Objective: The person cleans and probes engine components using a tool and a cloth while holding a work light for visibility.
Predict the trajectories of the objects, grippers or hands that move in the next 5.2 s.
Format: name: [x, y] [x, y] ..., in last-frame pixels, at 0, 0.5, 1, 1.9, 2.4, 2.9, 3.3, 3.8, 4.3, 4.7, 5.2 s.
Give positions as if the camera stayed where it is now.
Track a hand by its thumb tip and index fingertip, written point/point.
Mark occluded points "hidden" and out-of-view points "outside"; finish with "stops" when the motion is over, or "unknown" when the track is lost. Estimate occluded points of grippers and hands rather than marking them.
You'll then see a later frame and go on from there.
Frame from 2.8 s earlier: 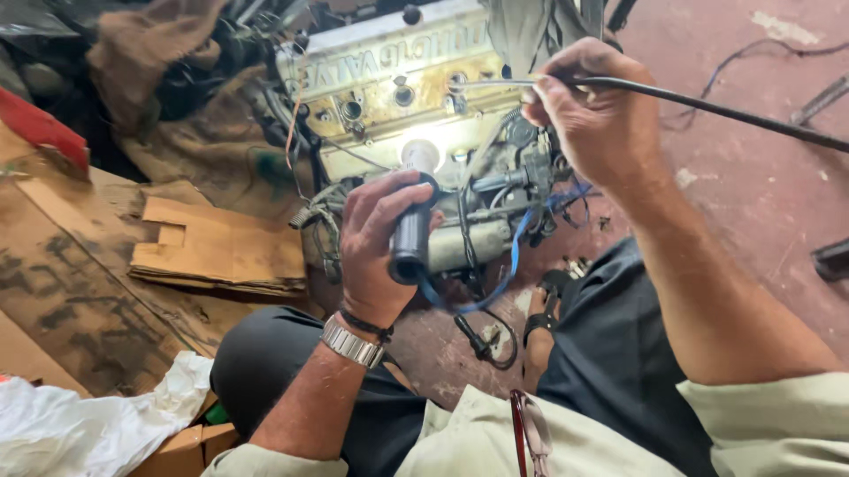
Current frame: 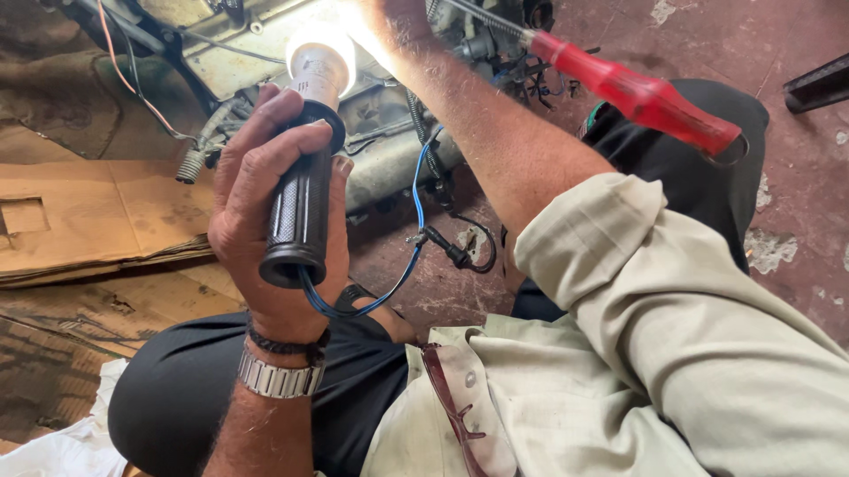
flexible pickup tool with red handle: hidden [463, 46] [443, 42] [405, 36] [465, 99] [425, 40] [470, 87] [453, 114] [421, 98] [447, 106] [441, 66]

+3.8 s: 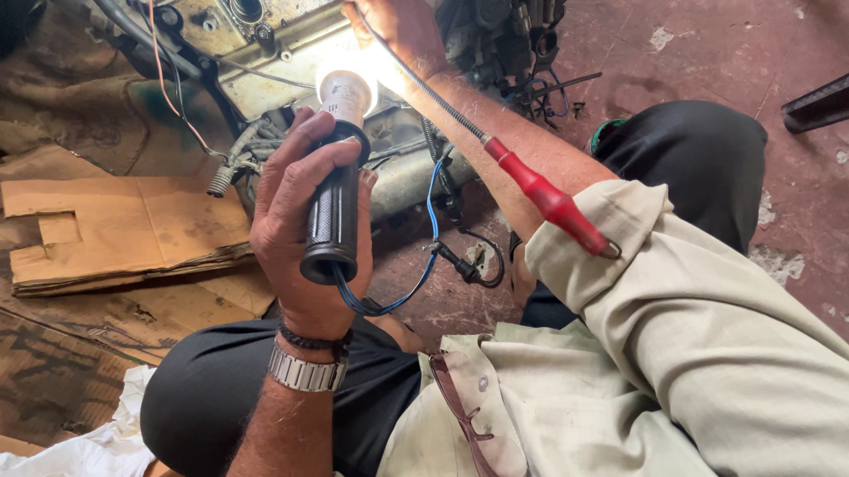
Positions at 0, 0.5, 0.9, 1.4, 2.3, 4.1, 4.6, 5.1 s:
flexible pickup tool with red handle: [464, 122] [433, 107] [458, 115] [452, 76] [478, 53] hidden hidden hidden
right hand: outside/[354, 12] outside/[368, 25] outside/[368, 12] [351, 0]/[366, 12] outside/[358, 11] unknown

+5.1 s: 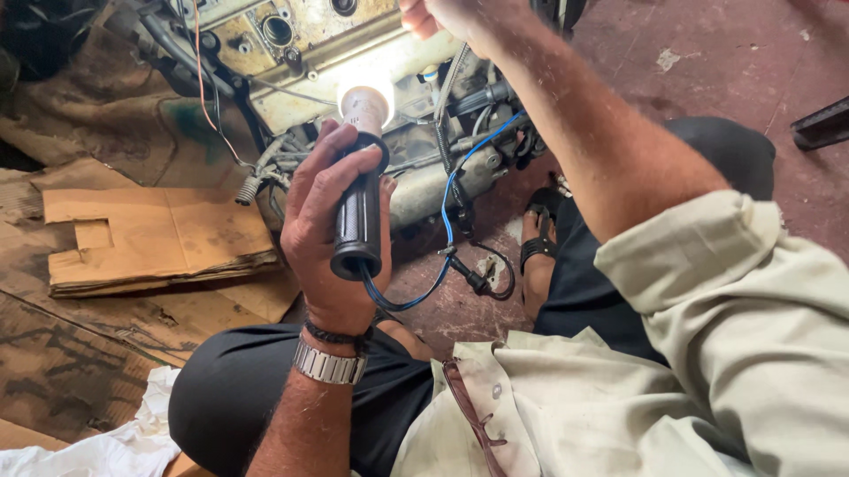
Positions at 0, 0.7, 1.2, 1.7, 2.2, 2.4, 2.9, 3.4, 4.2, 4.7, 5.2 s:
flexible pickup tool with red handle: hidden [661, 42] [438, 118] [493, 100] [476, 141] [484, 158] [495, 126] [499, 117] [507, 86] [477, 99] [496, 106]
right hand: outside/[416, 3] outside/[436, 1] [361, 8]/outside [376, 5]/[379, 9] [365, 45]/[373, 51] [375, 43]/[384, 47] [378, 21]/[381, 15] [374, 32]/[381, 31] [384, 12]/[384, 15] [368, 13]/[368, 13] [378, 16]/[382, 14]

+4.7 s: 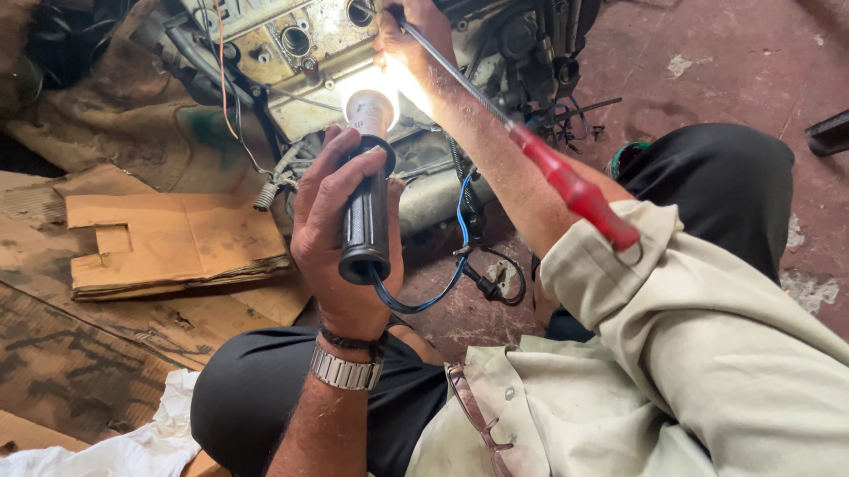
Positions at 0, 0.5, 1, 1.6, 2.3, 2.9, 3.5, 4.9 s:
flexible pickup tool with red handle: [487, 102] [506, 110] [648, 153] [775, 102] [766, 129] [751, 142] outside outside
left hand: [400, 187]/[379, 156] [404, 190]/[385, 158] [394, 187]/[376, 158] [382, 181]/[360, 155] [395, 188]/[377, 157] [399, 191]/[382, 160] stops
right hand: [380, 18]/[379, 18] [390, 21]/[393, 19] [472, 53]/[472, 58] [637, 36]/[631, 37] outside outside outside outside

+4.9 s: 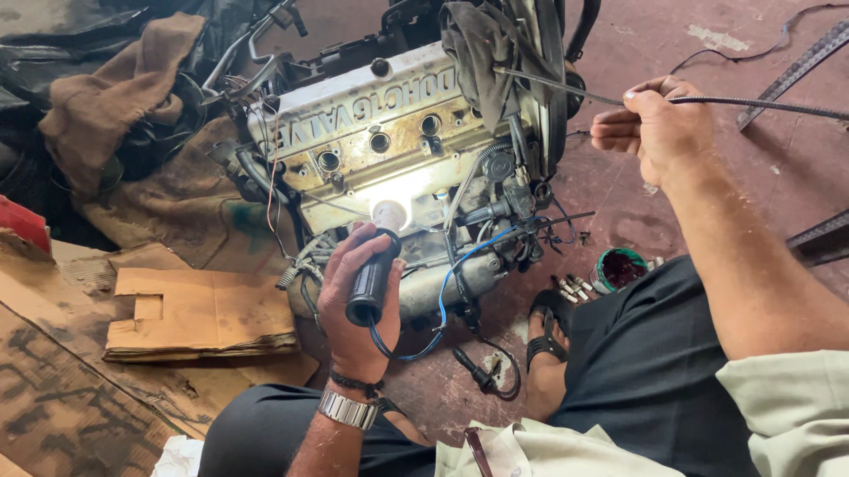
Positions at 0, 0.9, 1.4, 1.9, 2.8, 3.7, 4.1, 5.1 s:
work light with black handle and bulb: [375, 262] [373, 263] [376, 262] [377, 268] [379, 270] [557, 297] [536, 300] [509, 294]
flexible pickup tool with red handle: [789, 107] [783, 145] [802, 138] [638, 239] outside [846, 311] [788, 292] [775, 290]
left hand: [399, 265]/[385, 240] [396, 265]/[383, 240] [398, 265]/[385, 240] [398, 271]/[384, 245] [402, 273]/[389, 249] [570, 315]/[576, 283] [546, 316]/[550, 287] [521, 311]/[519, 280]
right hand: [634, 91]/[633, 90] [650, 109]/[642, 108] [690, 102]/[685, 99] [532, 102]/[533, 92] [726, 122]/[723, 122] [694, 265]/[694, 267] [668, 259]/[669, 263] [658, 259]/[660, 262]

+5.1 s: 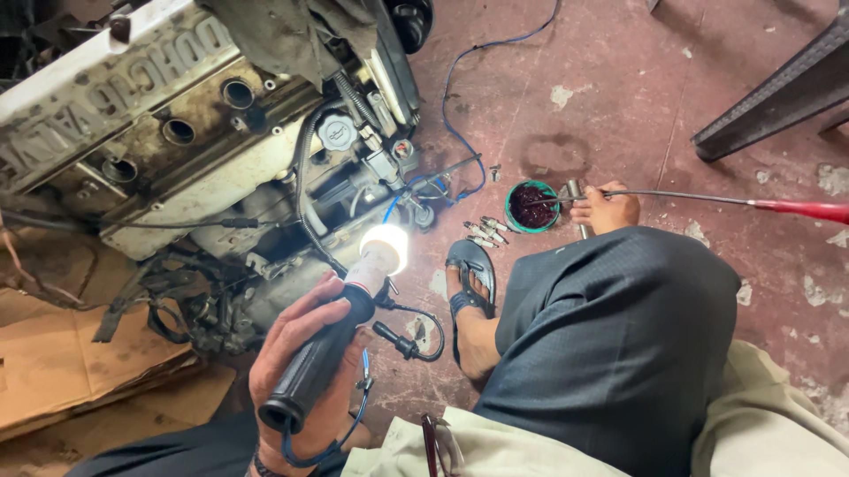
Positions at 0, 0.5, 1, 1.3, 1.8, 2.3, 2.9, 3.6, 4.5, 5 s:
work light with black handle and bulb: [338, 325] [210, 378] outside outside outside outside outside outside [11, 398] [6, 402]
flexible pickup tool with red handle: [710, 199] [721, 190] [592, 37] [364, 81] [304, 148] [278, 223] [271, 206] [310, 197] [307, 241] [261, 236]
left hand: [362, 337]/[345, 307] [253, 375]/[206, 351] outside outside [27, 393]/outside [20, 396]/outside [40, 384]/outside [42, 390]/outside [57, 388]/outside [56, 387]/outside
right hand: [588, 188]/[592, 191] [644, 154]/[645, 152] [620, 44]/[604, 51] [283, 95]/[290, 101] [157, 154]/[171, 162] [118, 185]/[124, 180] [136, 178]/[133, 176] [148, 173]/[155, 176] [131, 194]/[143, 192] [128, 192]/[132, 192]

